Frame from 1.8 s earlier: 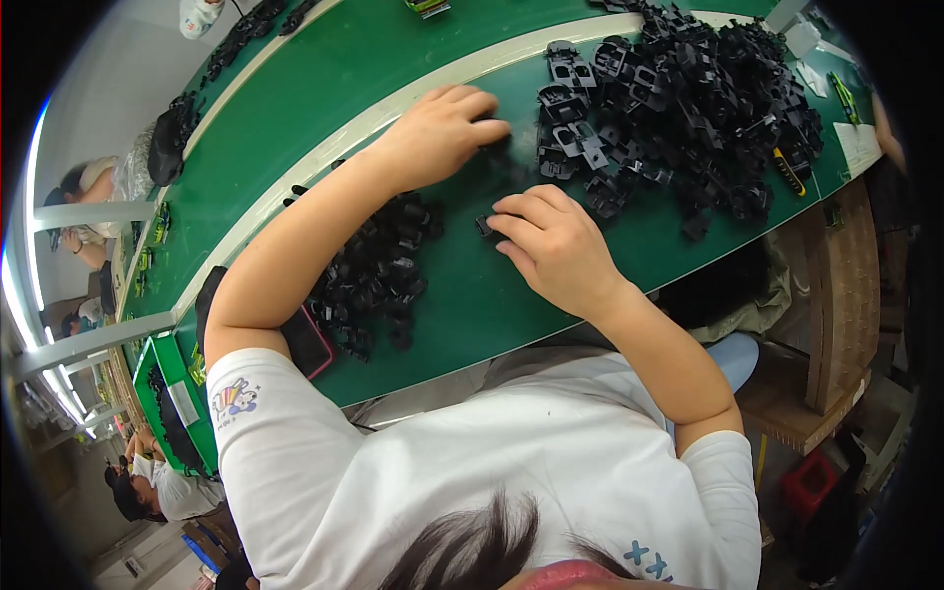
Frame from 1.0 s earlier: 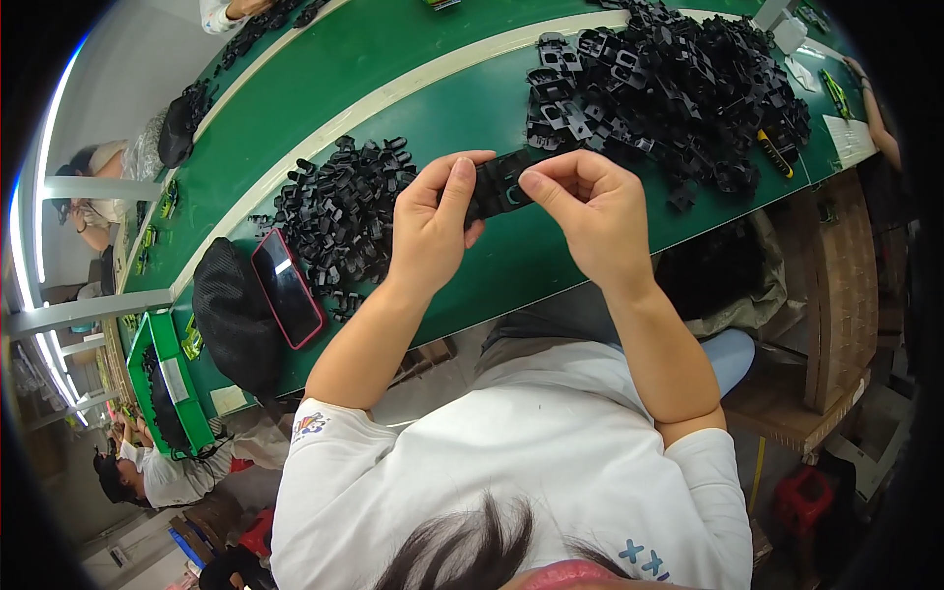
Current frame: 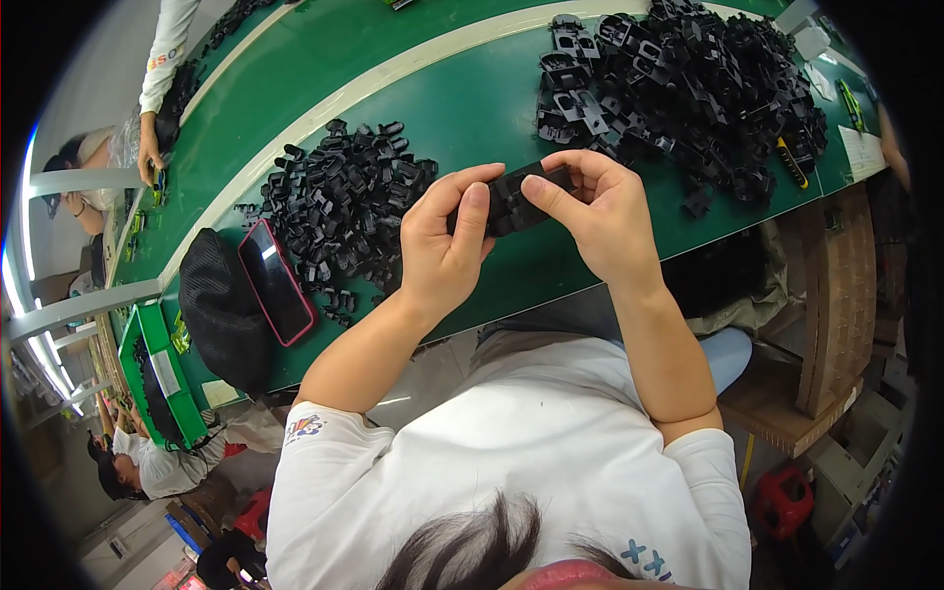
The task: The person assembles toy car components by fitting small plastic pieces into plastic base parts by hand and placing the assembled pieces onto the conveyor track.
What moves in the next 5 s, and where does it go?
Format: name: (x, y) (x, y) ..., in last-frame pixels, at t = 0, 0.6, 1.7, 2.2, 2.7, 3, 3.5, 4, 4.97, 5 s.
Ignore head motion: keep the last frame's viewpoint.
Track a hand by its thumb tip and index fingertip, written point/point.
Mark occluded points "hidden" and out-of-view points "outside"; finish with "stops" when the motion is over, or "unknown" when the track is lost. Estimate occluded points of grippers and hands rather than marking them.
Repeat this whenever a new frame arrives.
black plastic toy car base: (516, 201) (500, 188) hidden hidden hidden hidden hidden hidden hidden hidden
black plastic toy car base: (571, 40) (571, 40) (571, 40) (442, 42) (456, 157) (496, 202) (503, 207) (509, 212) (490, 221) (490, 221)
small black plastic seat piece: (521, 198) (505, 184) hidden hidden hidden hidden hidden hidden hidden hidden
small black plastic seat piece: hidden hidden hidden hidden (530, 162) (512, 201) (511, 208) (517, 212) (496, 219) (496, 220)
left hand: (477, 186)/(498, 176) (502, 230)/(467, 170) (496, 44)/(552, 41) (423, 60)/(430, 27) (413, 147)/(424, 129) (456, 183)/(474, 155) (466, 206)/(479, 170) (470, 214)/(479, 180) (504, 240)/(478, 192) (504, 240)/(478, 193)
right hand: (523, 181)/(536, 171) (521, 150)/(528, 145) (509, 202)/(519, 203) (427, 197)/(422, 169) (529, 194)/(542, 108) (520, 233)/(498, 145) (527, 208)/(533, 184) (519, 221)/(528, 201) (510, 218)/(522, 223) (510, 219)/(522, 225)

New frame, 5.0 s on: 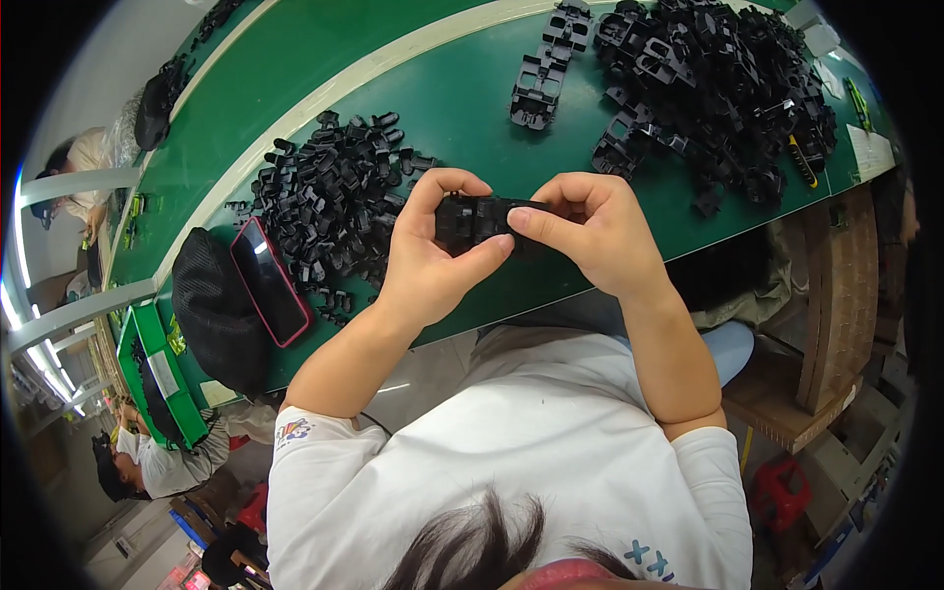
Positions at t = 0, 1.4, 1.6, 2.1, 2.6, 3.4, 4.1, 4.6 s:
black plastic toy car base: (493, 221) (248, 23) hidden hidden hidden hidden hidden hidden
black plastic toy car base: (537, 91) (537, 91) (537, 91) (547, 74) (348, 100) (510, 207) (502, 200) (496, 207)
small black plastic seat piece: hidden hidden hidden hidden (414, 161) (521, 185) (524, 197) (514, 204)
left hand: (507, 241)/(479, 189) (256, 22)/(233, 40) (242, 8)/(212, 23) (546, 142)/(553, 93) (284, 103)/(319, 84) (447, 176)/(483, 171) (444, 173)/(481, 170) (446, 180)/(486, 178)
right hand: (513, 218)/(526, 223) (521, 206)/(531, 205) (510, 205)/(521, 206) (514, 197)/(521, 195) (424, 191)/(421, 162) (493, 174)/(534, 141) (532, 212)/(537, 163) (523, 236)/(528, 204)

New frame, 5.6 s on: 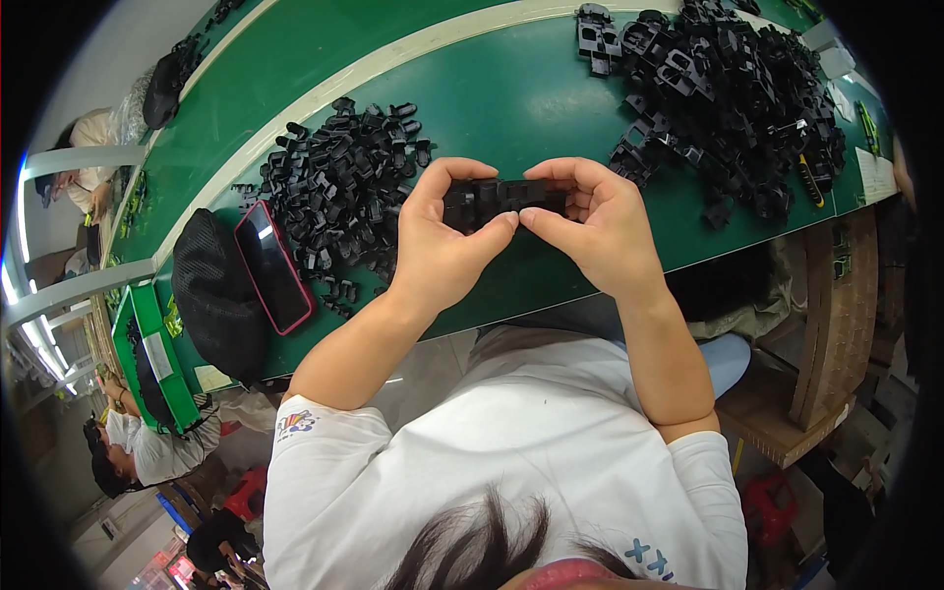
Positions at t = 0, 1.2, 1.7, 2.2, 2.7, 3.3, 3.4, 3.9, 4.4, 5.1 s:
black plastic toy car base: (597, 38) (597, 38) (588, 57) (382, 51) (547, 203) (544, 220) (550, 221) (548, 211) (555, 213) (550, 200)
small black plastic seat piece: hidden hidden hidden (421, 164) (570, 204) (567, 218) (564, 220) (565, 211) (563, 213) (560, 200)
left hand: (509, 214)/(484, 172) outside/(218, 12) (538, 36)/(581, 26) (353, 82)/(345, 44) (508, 213)/(521, 163) (526, 239)/(521, 203) (529, 231)/(523, 196) (521, 217)/(533, 180) (530, 235)/(534, 184) (527, 225)/(516, 162)
right hand: (524, 211)/(530, 179) (514, 209)/(522, 203) (516, 204)/(522, 199) (438, 156)/(442, 147) (593, 183)/(585, 181) (568, 246)/(576, 217) (576, 251)/(585, 218) (575, 244)/(576, 217) (571, 214)/(572, 190) (570, 213)/(570, 185)

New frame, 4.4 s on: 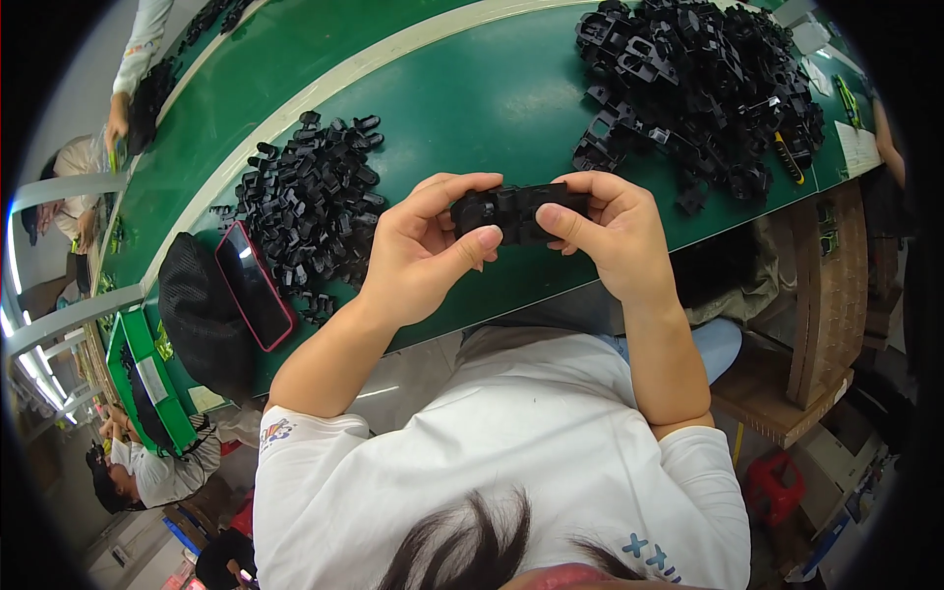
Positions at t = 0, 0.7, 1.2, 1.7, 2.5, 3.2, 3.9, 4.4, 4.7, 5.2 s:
black plastic toy car base: (518, 212) (510, 200) (257, 25) (221, 31) hidden hidden hidden hidden hidden hidden
black plastic toy car base: hidden hidden hidden hidden outside (377, 139) (458, 211) (481, 221) (472, 217) (473, 216)
small black plastic seat piece: (528, 211) (523, 199) (266, 22) hidden hidden hidden hidden hidden hidden hidden
small black plastic seat piece: hidden hidden hidden hidden hidden (482, 137) (482, 210) (495, 217) (490, 213) (484, 214)
left hand: (495, 236)/(497, 185) (490, 226)/(476, 164) (258, 44)/(239, 40) (225, 24)/(194, 56) (476, 11)/outside (318, 132)/(347, 118) (420, 172)/(455, 177) (441, 194)/(469, 191) (479, 228)/(470, 187) (483, 235)/(468, 188)
right hand: (536, 211)/(537, 187) (536, 210)/(535, 182) (489, 193)/(505, 148) (486, 193)/(494, 186) (475, 187)/(481, 182) (500, 140)/(487, 118) (512, 209)/(489, 198) (498, 233)/(493, 195) (506, 213)/(504, 186) (499, 218)/(502, 198)

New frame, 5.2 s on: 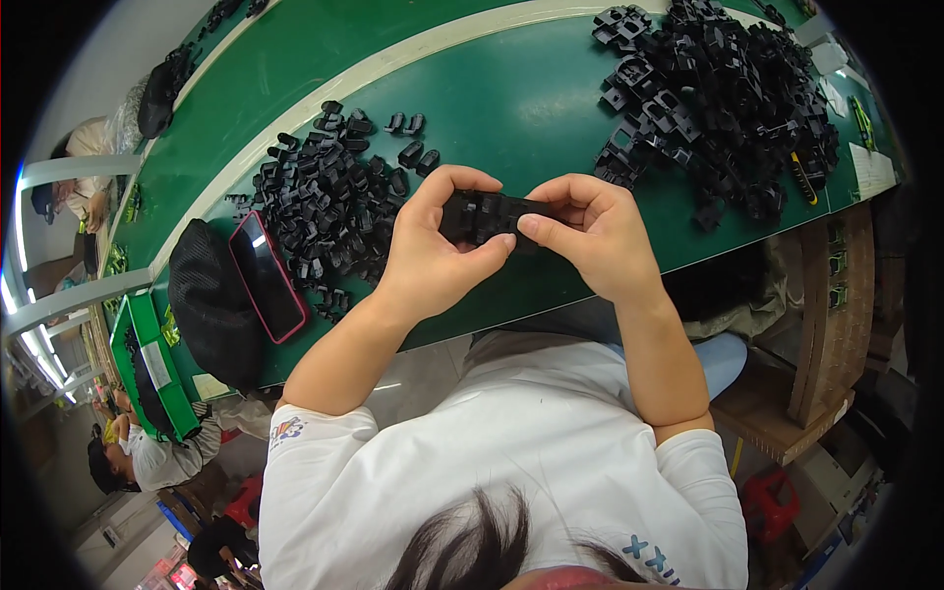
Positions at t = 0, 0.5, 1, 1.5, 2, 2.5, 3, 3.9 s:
black plastic toy car base: (496, 220) (510, 220) (507, 206) outside outside hidden hidden hidden
black plastic toy car base: (619, 28) (619, 28) (619, 28) (619, 28) (619, 28) (559, 44) (500, 67) (412, 119)
left hand: (505, 239)/(492, 192) (504, 246)/(498, 184) (495, 238)/(487, 173) (298, 7)/(269, 9) outside (586, 6)/(646, 14) (464, 41)/(514, 31) (384, 158)/(357, 114)
right hand: (522, 223)/(526, 204) (535, 219)/(533, 193) (534, 188)/(526, 179) (506, 213)/(521, 201) (502, 212)/(515, 210) (506, 197)/(517, 198) (501, 189)/(505, 178) (485, 168)/(502, 134)

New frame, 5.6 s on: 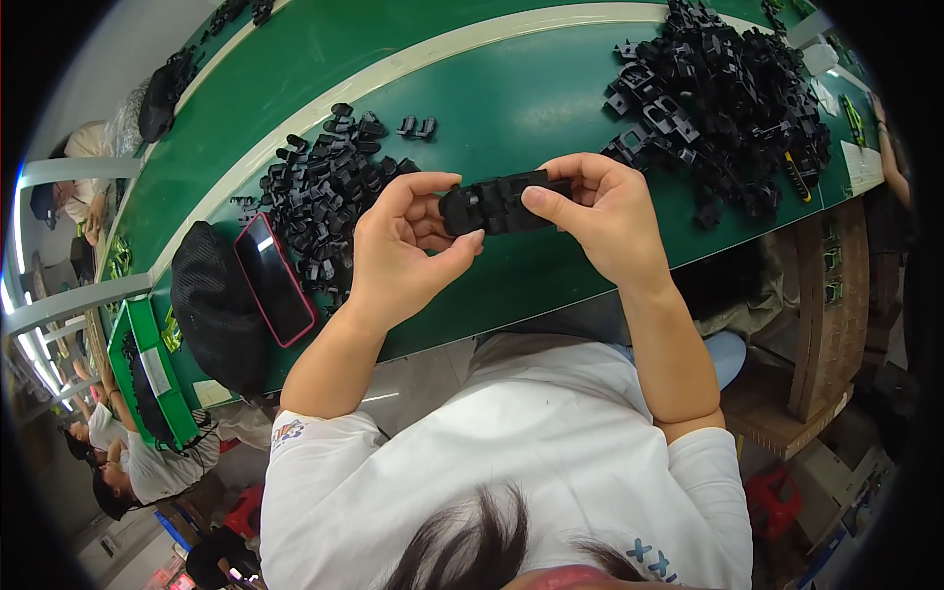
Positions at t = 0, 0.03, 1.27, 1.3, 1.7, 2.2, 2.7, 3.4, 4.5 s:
black plastic toy car base: (504, 204) (505, 203) (383, 60) (358, 36) outside hidden hidden hidden hidden
black plastic toy car base: hidden hidden hidden hidden hidden (625, 165) (573, 126) (308, 112) (451, 158)
small black plastic seat piece: (515, 202) (516, 202) (391, 58) (366, 34) hidden hidden hidden hidden hidden
small black plastic seat piece: (417, 128) (417, 128) (417, 128) (417, 128) (417, 128) hidden hidden (407, 129) (464, 153)
left hand: (475, 235)/(456, 181) (475, 234)/(456, 180) (363, 98)/(338, 62) (340, 66)/(315, 42) outside/(273, 10) (551, 114)/(599, 119) (516, 133)/(544, 122) (253, 136)/(274, 110) (413, 168)/(421, 135)
right hand: (527, 192)/(536, 177) (527, 192)/(536, 178) (531, 180)/(534, 160) (525, 188)/(531, 166) (518, 201)/(530, 198) (501, 213)/(517, 214) (571, 183)/(575, 154) (416, 138)/(412, 120) (468, 148)/(483, 129)

